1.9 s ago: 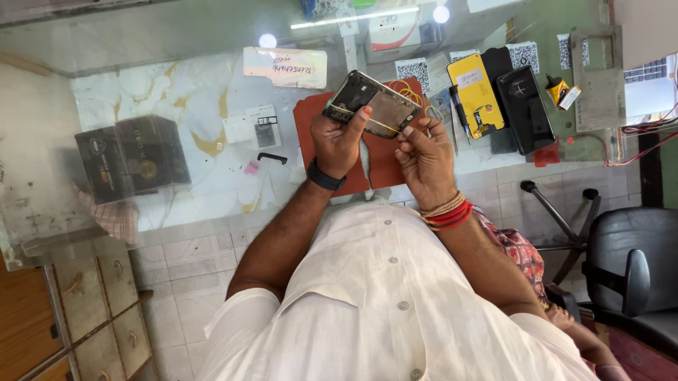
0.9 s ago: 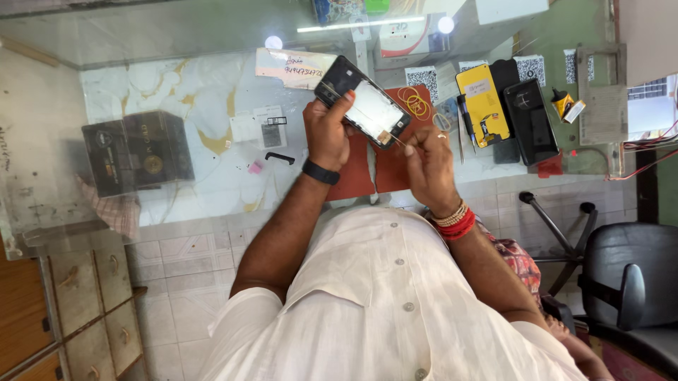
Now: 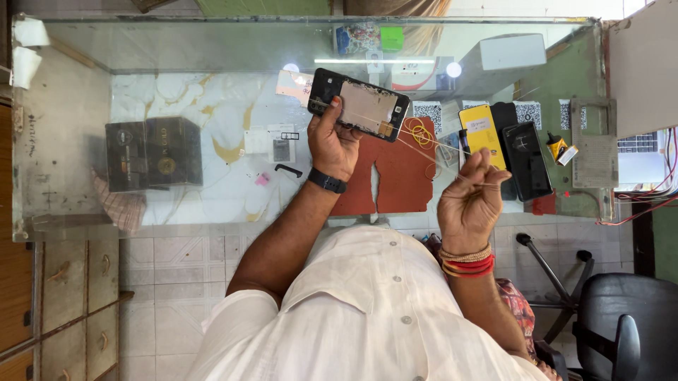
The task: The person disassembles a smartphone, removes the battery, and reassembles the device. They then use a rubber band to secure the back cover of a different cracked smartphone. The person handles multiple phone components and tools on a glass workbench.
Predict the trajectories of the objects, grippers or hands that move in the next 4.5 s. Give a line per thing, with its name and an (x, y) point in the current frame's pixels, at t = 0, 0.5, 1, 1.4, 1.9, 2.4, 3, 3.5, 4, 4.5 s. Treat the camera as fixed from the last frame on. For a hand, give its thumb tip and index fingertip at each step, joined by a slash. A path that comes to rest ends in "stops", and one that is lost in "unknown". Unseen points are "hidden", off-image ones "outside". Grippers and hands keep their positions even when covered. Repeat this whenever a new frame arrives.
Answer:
black smartphone without back cover: (358, 105) (388, 148) (414, 180) (403, 179) (394, 150) (389, 145) (383, 144) (378, 146) stops
thin tan rubber band: (415, 141) (413, 163) (441, 166) (424, 169) (402, 142) (397, 139) (390, 141) (378, 153) hidden hidden
left hand: (335, 101)/(338, 96) (380, 150)/(383, 141) (404, 192)/(404, 183) (395, 189)/(396, 182) (398, 149)/(397, 145) (393, 144)/(391, 142) (384, 139)/(384, 138) (376, 139)/(376, 143) stops
right hand: (507, 168)/(494, 161) (422, 194)/(421, 136) (417, 180)/(430, 150) (416, 182)/(417, 164) (401, 172)/(407, 166) (400, 167)/(409, 167) (406, 167)/(415, 168) (408, 173)/(417, 174) (408, 181)/(416, 179) (411, 177)/(419, 174)

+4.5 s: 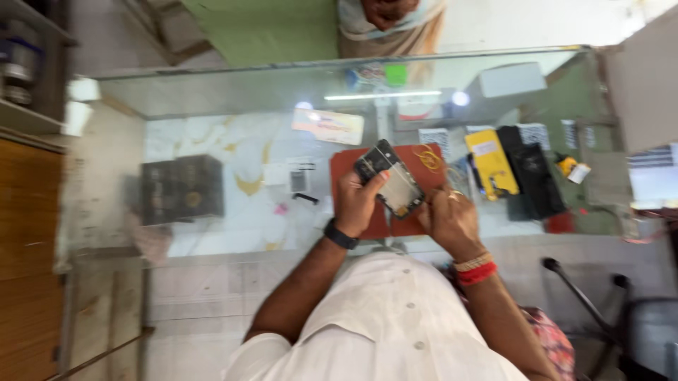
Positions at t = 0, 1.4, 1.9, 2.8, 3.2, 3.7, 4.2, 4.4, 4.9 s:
black smartphone without back cover: (390, 178) (389, 170) (381, 163) (375, 179) (377, 182) (384, 186) (384, 190) (385, 188) (395, 186)
thin tan rubber band: hidden (385, 168) (379, 159) hidden hidden hidden (381, 193) (382, 191) (394, 194)
left hand: (385, 173)/(386, 171) (382, 177)/(385, 150) (386, 176)/(393, 170) (364, 173)/(367, 162) (360, 185)/(354, 144) (376, 188)/(367, 142) (381, 180)/(369, 143) (384, 179)/(371, 143) (396, 175)/(382, 138)
right hand: (422, 204)/(430, 200) (423, 185)/(419, 182) (396, 203)/(408, 177) (382, 189)/(390, 163) (392, 195)/(392, 189) (393, 196)/(395, 188) (399, 188)/(395, 186) (399, 187)/(398, 187) (408, 184)/(408, 186)

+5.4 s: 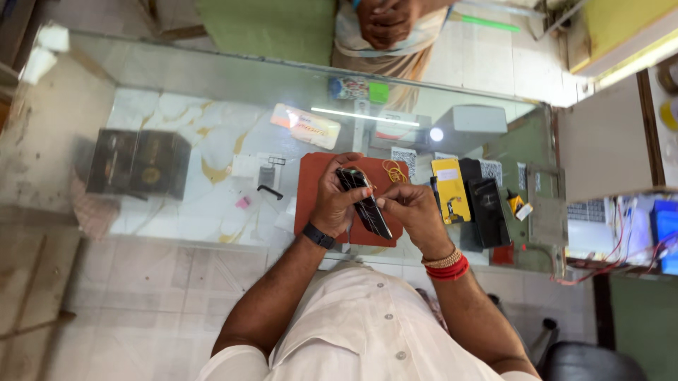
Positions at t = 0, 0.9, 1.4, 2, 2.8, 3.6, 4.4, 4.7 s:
black smartphone without back cover: (364, 203) (284, 197) (291, 192) (320, 190) (334, 194) (340, 195) (351, 200) (350, 204)
thin tan rubber band: (362, 205) (282, 200) (289, 194) (317, 191) (332, 196) (338, 197) (350, 201) (349, 205)
left hand: (367, 190)/(358, 155) (286, 184)/(284, 149) (299, 179)/(298, 146) (328, 174)/(323, 143) (344, 180)/(336, 150) (347, 179)/(341, 152) (362, 187)/(354, 159) (360, 190)/(353, 161)
right hand: (379, 202)/(378, 204) (302, 198)/(300, 200) (310, 194)/(308, 196) (338, 189)/(337, 192) (353, 194)/(352, 197) (360, 195)/(356, 195) (353, 216)/(360, 210) (363, 214)/(368, 204)

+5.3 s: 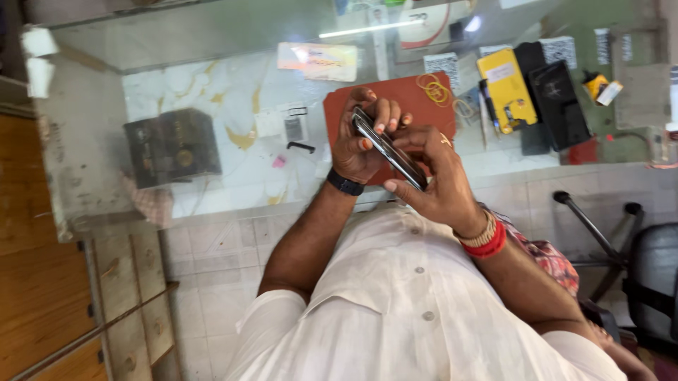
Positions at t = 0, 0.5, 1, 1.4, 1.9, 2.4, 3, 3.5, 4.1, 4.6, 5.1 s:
black smartphone without back cover: (390, 149) (381, 160) (401, 153) (396, 153) (443, 175) (453, 198) (477, 225) (437, 179) (384, 129) (373, 122) (375, 120)
left hand: (369, 145)/(373, 96) (360, 168)/(369, 116) (394, 154)/(393, 110) (381, 143)/(389, 109) (436, 146)/(454, 122) (445, 168)/(463, 151) (465, 193)/(478, 174) (423, 164)/(443, 139) (389, 111)/(391, 81) (378, 101)/(375, 78) (382, 98)/(378, 77)
right hand: (390, 180)/(400, 144) (384, 195)/(381, 156) (408, 185)/(404, 151) (405, 188)/(413, 157) (433, 214)/(456, 194) (442, 234)/(463, 214) (474, 268)/(492, 243) (445, 208)/(447, 198) (398, 134)/(397, 130) (389, 119)/(389, 117) (394, 114)/(394, 115)

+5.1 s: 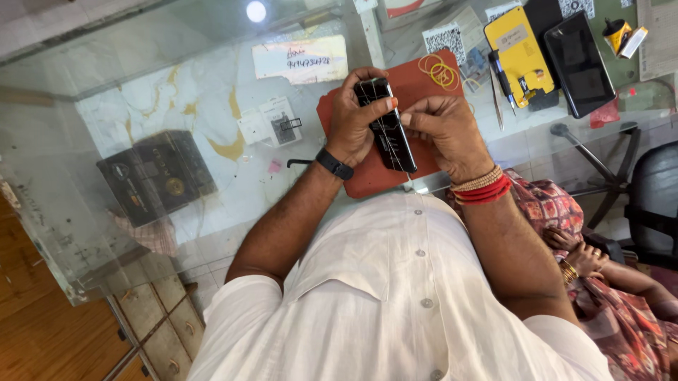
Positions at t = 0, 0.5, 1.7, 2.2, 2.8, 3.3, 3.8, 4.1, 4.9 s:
black smartphone without back cover: (386, 125) (385, 124) (385, 124) (385, 123) (386, 123) (385, 122) (386, 122) (389, 121) (397, 115)
thin tan rubber band: (383, 128) (383, 127) (384, 127) (384, 126) (385, 126) (384, 126) (385, 125) (387, 124) (396, 117)
right hand: (407, 115)/(406, 115) (406, 115)/(408, 115) (408, 115)/(409, 115) (408, 114)/(410, 116) (408, 113)/(411, 115) (406, 114)/(410, 115) (408, 112)/(411, 114) (410, 110)/(414, 113) (404, 134)/(407, 116)

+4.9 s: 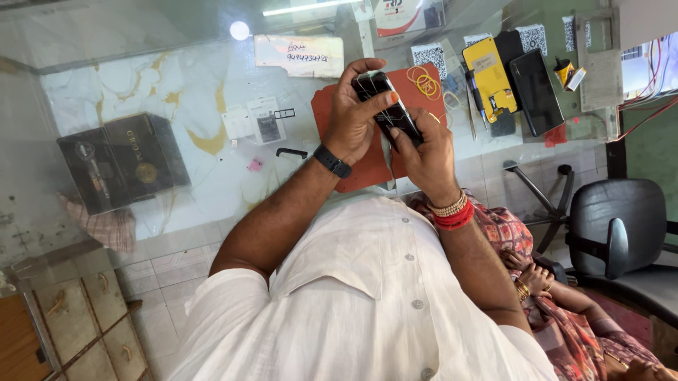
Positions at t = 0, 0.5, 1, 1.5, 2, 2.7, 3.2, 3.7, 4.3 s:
black smartphone without back cover: (389, 110) (401, 127) (386, 139) (382, 139) (392, 124) (384, 119) (372, 118) stops
left hand: (392, 97)/(380, 66) (380, 147)/(382, 93) (375, 170)/(385, 132) (380, 147)/(386, 104) (385, 122)/(391, 78) (386, 120)/(387, 77) (375, 119)/(376, 75) stops
right hand: (394, 129)/(397, 112) (412, 138)/(406, 121) (397, 155)/(395, 134) (395, 154)/(390, 134) (402, 134)/(408, 121) (400, 128)/(401, 122) (388, 125)/(388, 119) stops

